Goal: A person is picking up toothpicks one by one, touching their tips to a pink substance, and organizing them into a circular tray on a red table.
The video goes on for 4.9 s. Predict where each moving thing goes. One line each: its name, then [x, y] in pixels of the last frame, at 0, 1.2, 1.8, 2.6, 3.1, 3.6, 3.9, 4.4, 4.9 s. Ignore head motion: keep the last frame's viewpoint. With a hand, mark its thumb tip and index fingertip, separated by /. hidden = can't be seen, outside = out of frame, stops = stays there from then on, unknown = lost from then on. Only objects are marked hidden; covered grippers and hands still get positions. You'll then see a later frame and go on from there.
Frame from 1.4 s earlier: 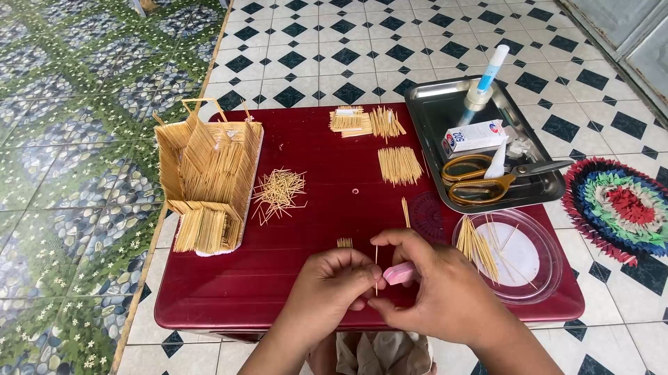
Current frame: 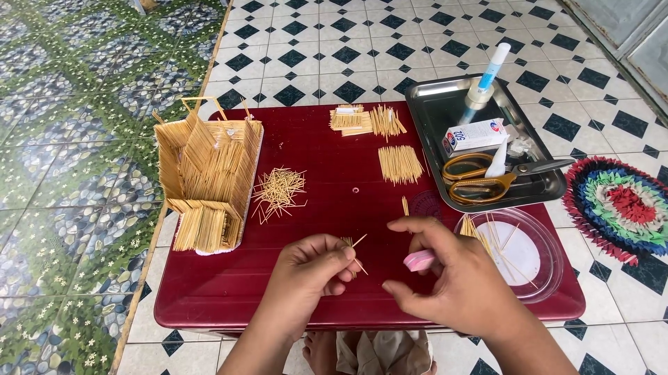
pink sanding block: [420, 260] [424, 258] [514, 244] [500, 232] [416, 249] [388, 261] [401, 229] [401, 232] [392, 251]
left hand: [353, 251]/[353, 257] [270, 201]/[274, 193] [304, 222]/[313, 213] [315, 228]/[327, 218] [390, 271]/[388, 253] [386, 272]/[383, 271] [380, 272]/[381, 271] [375, 269]/[383, 272] [380, 273]/[382, 273]
right hand: [386, 289]/[394, 228] [398, 258]/[395, 232] [488, 255]/[523, 268] [481, 243]/[507, 260] [387, 256]/[391, 265] [390, 268]/[387, 275] [402, 233]/[405, 249] [403, 236]/[411, 255] [398, 257]/[393, 267]

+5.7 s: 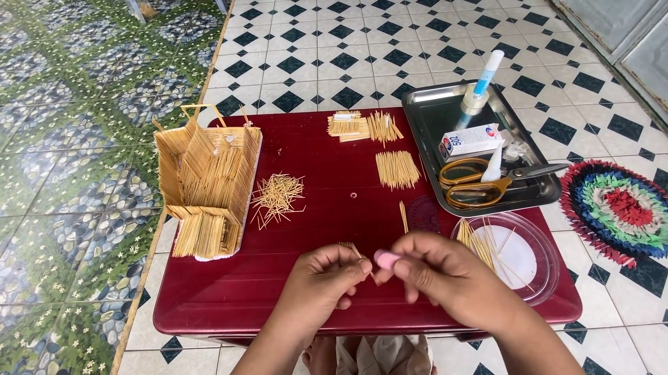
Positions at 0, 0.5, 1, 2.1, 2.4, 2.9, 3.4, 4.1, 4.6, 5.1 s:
pink sanding block: [388, 260] [396, 237] [394, 248] [407, 267] [405, 271] stops
wooden toothpick: [365, 265] [378, 281] [375, 278] stops
left hand: [370, 265]/[365, 270] [383, 281]/[386, 287] [381, 277]/[383, 282] [377, 273]/[377, 275] [379, 273]/[378, 278] [381, 274]/[380, 284] [383, 277]/[378, 284] [381, 274]/[383, 281] [383, 274]/[377, 283] [377, 274]/[384, 277]
right hand: [394, 265]/[382, 269] [400, 244]/[403, 256] [395, 255]/[399, 268] [376, 306]/[376, 239] [374, 309]/[372, 243] stops

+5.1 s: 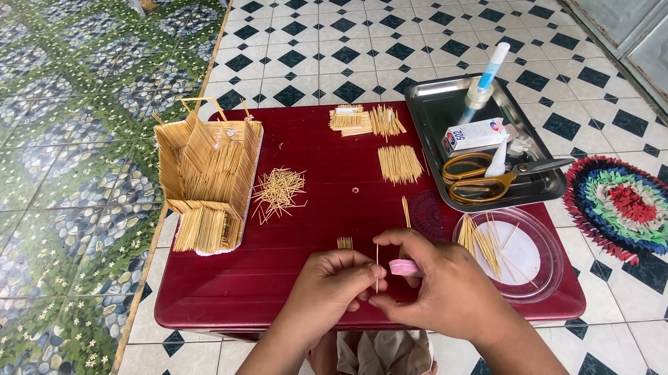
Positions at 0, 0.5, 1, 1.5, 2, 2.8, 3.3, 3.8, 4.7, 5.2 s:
pink sanding block: [404, 268] [405, 268] [403, 268] [402, 269] [419, 259] [429, 251] [429, 253] [427, 251] [428, 252] [441, 238]
wooden toothpick: [377, 269] [378, 269] [376, 268] [375, 269] [375, 264] [385, 275] [387, 279] [388, 279] [388, 280] [376, 270]
left hand: [380, 269]/[387, 273] [385, 272]/[378, 278] [382, 268]/[386, 273] [380, 267]/[384, 274] [379, 262]/[379, 265] [389, 274]/[390, 279] [395, 280]/[391, 284] [392, 277]/[393, 284] [392, 280]/[391, 288] [377, 265]/[387, 270]
right hand: [376, 302]/[376, 241] [380, 298]/[377, 241] [375, 301]/[375, 241] [374, 301]/[375, 242] [385, 287]/[383, 232] [395, 262]/[388, 261] [391, 266]/[390, 270] [393, 264]/[391, 268] [391, 264]/[393, 278] [407, 244]/[399, 246]

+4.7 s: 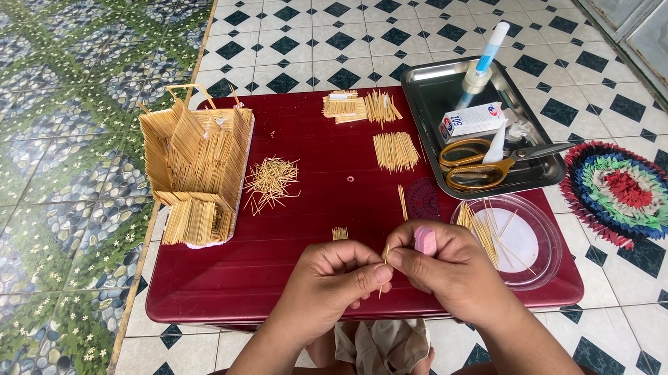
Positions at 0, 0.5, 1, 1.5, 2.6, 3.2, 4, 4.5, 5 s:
pink sanding block: [425, 241] [437, 226] [434, 234] [408, 260] [403, 262] [402, 264] stops
wooden toothpick: [383, 271] [371, 260] [363, 255] [370, 261] [370, 268] [365, 271] [360, 271] stops
left hand: [388, 270]/[387, 278] [372, 255]/[382, 260] [361, 249]/[374, 252] [368, 255]/[383, 257] [351, 247]/[371, 268] [344, 242]/[368, 269] [342, 239]/[366, 270] stops
right hand: [386, 254]/[388, 268] [403, 233]/[395, 235] [399, 254]/[390, 225] [364, 304]/[362, 227] [365, 306]/[367, 238] [367, 305]/[366, 244] [373, 301]/[366, 248] stops

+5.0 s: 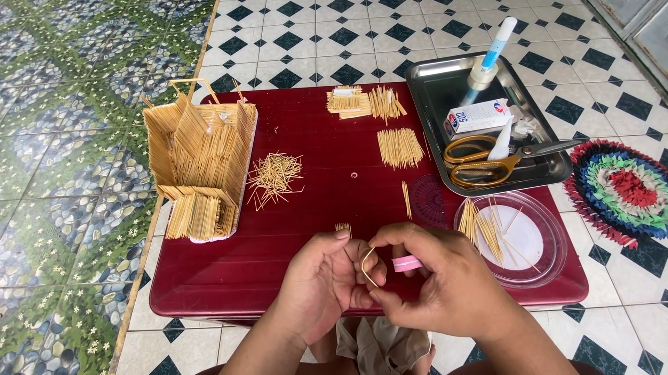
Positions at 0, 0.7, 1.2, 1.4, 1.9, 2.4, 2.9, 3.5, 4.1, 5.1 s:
pink sanding block: [406, 264] [420, 257] [415, 257] [419, 260] [415, 259] [418, 241] [533, 195] [505, 223] [446, 227] [389, 237]
wooden toothpick: [362, 268] [371, 255] [367, 256] [365, 256] [373, 255] hidden hidden hidden hidden hidden
left hand: [344, 233]/[371, 269] [357, 241]/[359, 249] [371, 253]/[371, 260] [369, 251]/[368, 261] [369, 255]/[371, 262] [270, 192]/[268, 193] [309, 215]/[320, 202] [313, 217]/[323, 204] [362, 238]/[372, 231] [372, 248]/[376, 240]
right hand: [380, 295]/[371, 247] [381, 280]/[381, 233] [380, 283]/[380, 238] [378, 279]/[380, 240] [384, 264]/[387, 257] [393, 250]/[388, 227] [511, 201]/[512, 203] [486, 230]/[515, 251] [420, 246]/[416, 244] [393, 248]/[388, 250]

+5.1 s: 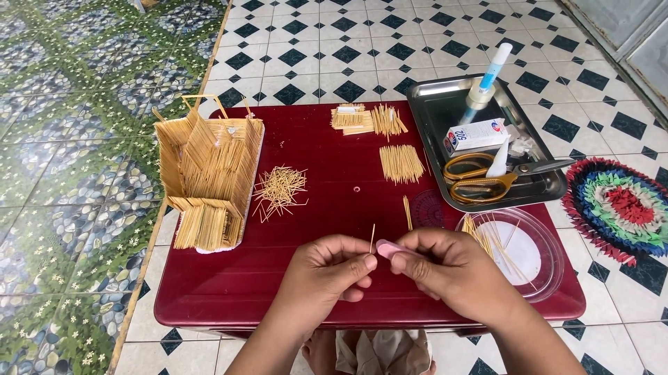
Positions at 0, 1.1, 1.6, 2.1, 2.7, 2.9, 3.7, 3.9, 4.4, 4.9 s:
pink sanding block: [390, 250] [383, 267] [405, 255] [423, 235] [406, 262] [402, 263] [400, 262] [408, 259] [404, 263] [403, 263]
wooden toothpick: [371, 251] [378, 269] [379, 267] [375, 266] [378, 270] stops
left hand: [374, 261]/[377, 252] [377, 274]/[383, 279] [380, 274]/[383, 278] [378, 271]/[381, 273] [381, 268]/[383, 269] [383, 267]/[383, 272] [383, 270]/[383, 277] [381, 265]/[380, 273] [385, 271]/[381, 277] [382, 270]/[386, 274]
right hand: [394, 260]/[389, 263] [384, 272]/[393, 288] [397, 257]/[412, 279] [420, 245]/[406, 237] [377, 303]/[374, 243] [373, 310]/[374, 245] [374, 308]/[375, 248] [378, 309]/[379, 236] [382, 305]/[374, 242] [379, 305]/[374, 242]

